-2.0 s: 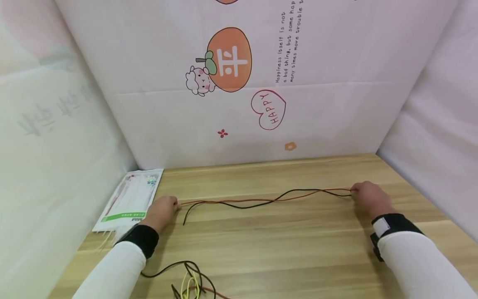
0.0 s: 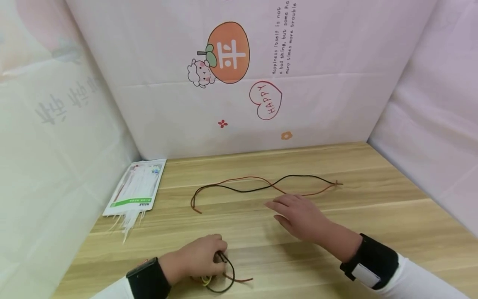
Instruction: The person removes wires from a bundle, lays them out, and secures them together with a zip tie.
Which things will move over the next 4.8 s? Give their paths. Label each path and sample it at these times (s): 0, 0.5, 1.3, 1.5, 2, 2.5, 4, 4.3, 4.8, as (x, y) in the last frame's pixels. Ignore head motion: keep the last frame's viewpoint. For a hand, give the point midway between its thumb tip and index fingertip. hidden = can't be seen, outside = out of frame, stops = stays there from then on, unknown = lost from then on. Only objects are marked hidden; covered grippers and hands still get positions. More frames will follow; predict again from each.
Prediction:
short red wire: (228, 277) (231, 236) (225, 237) (231, 256) (226, 251) (232, 228) (233, 226) (245, 214) (243, 208)
long black wire: (226, 267) (239, 230) (234, 232) (243, 241) (239, 245) (235, 248) (200, 268) stops
yellow wire: (206, 280) (225, 237) (227, 238) (233, 245) (228, 250) (222, 253) (197, 271) stops
left hand: (227, 263) (235, 221) (239, 212) (251, 223) (245, 232) (236, 235) (221, 242) (215, 235) (207, 221)
right hand: (275, 211) (254, 221) (259, 218) (255, 218) (256, 220) (261, 216) (279, 211) (290, 200) (297, 197)

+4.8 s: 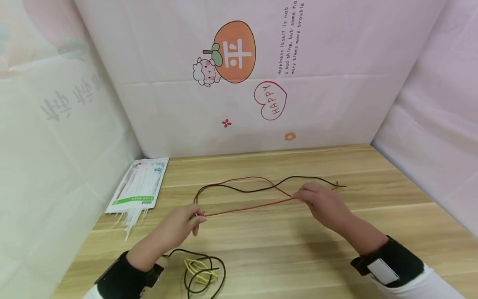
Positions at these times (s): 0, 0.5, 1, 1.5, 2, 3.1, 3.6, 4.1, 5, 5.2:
short red wire: (248, 208) (253, 188) (256, 183) stops
long black wire: (205, 272) (205, 272) (205, 272) (205, 272) (205, 272) (221, 278) (231, 242) (242, 224) (247, 235) (243, 236)
yellow wire: (199, 271) (199, 271) (199, 271) (199, 271) (199, 271) (216, 281) (231, 226) (238, 221) (240, 228) (239, 229)
left hand: (211, 221) (216, 195) (225, 186) (225, 186) (228, 178) (225, 284) (244, 227) (248, 215) (247, 232) (244, 235)
right hand: (301, 198) (301, 185) (298, 184) (294, 185) (290, 184) (263, 215) (249, 233) (257, 213) (258, 219) (257, 220)

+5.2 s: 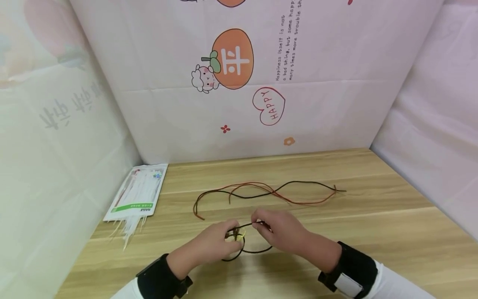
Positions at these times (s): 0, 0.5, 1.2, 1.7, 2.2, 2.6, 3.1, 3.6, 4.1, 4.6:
long black wire: (243, 243) (231, 216) (226, 246) (223, 236) (263, 216) (253, 216) (244, 221) (247, 217) (251, 227) (259, 228)
yellow wire: (239, 236) (211, 232) (193, 271) (192, 281) (184, 283) (173, 286) stops
left hand: (244, 241) (218, 227) (204, 259) (220, 248) (265, 220) (252, 225) (239, 230) (220, 235) (210, 254) (203, 260)
right hand: (257, 226) (275, 219) (288, 217) (282, 211) (272, 216) (286, 207) (301, 198) (322, 194) (339, 192) (350, 191)

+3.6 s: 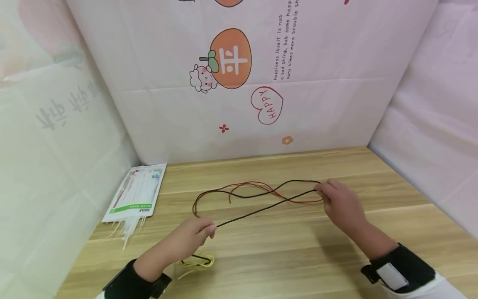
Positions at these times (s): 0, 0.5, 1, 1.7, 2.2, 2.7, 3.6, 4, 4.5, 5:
long black wire: (246, 216) (249, 227) (257, 228) (263, 218) (272, 219) (280, 216) (281, 210) (291, 210) (297, 197) (286, 188)
left hand: (220, 234) (210, 252) (203, 259) (194, 258) (194, 259) (197, 266) (187, 259) (201, 256) (204, 234) (179, 216)
right hand: (321, 192) (337, 190) (348, 189) (356, 178) (375, 173) (386, 172) (401, 169) (411, 171) (416, 166) (405, 168)

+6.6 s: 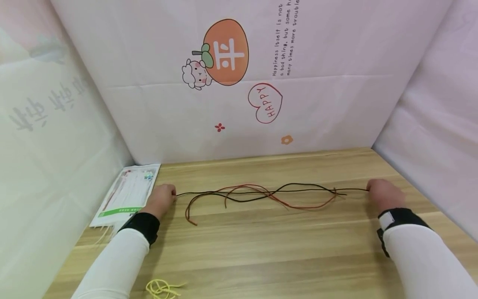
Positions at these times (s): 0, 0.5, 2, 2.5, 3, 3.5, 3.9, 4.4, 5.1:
yellow wire: (162, 290) (162, 290) (179, 281) (226, 239) (245, 230) (246, 226) (239, 225) (248, 230) (243, 236)
left hand: (179, 198) (182, 195) (193, 289) (237, 245) (263, 230) (256, 232) (247, 231) (246, 240) (249, 239)
right hand: (376, 193) (374, 184) (297, 231) (259, 230) (255, 226) (261, 234) (265, 234) (261, 226) (267, 221)

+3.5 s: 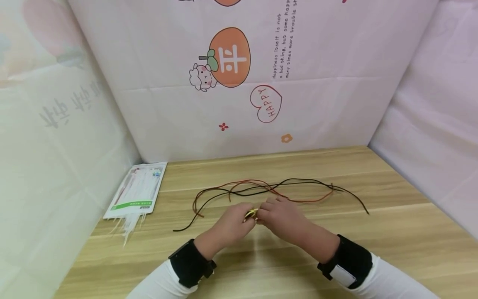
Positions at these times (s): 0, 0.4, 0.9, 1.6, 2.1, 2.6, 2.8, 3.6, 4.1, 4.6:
yellow wire: (251, 213) (244, 213) (253, 217) (248, 222) (246, 219) (252, 218) (250, 231) (245, 215) (245, 210) (253, 209)
left hand: (260, 219) (251, 217) (251, 226) (254, 225) (251, 218) (253, 220) (255, 228) (247, 213) (248, 201) (243, 210)
right hand: (265, 221) (268, 221) (264, 214) (270, 209) (274, 202) (272, 210) (275, 208) (279, 205) (273, 208) (285, 201)

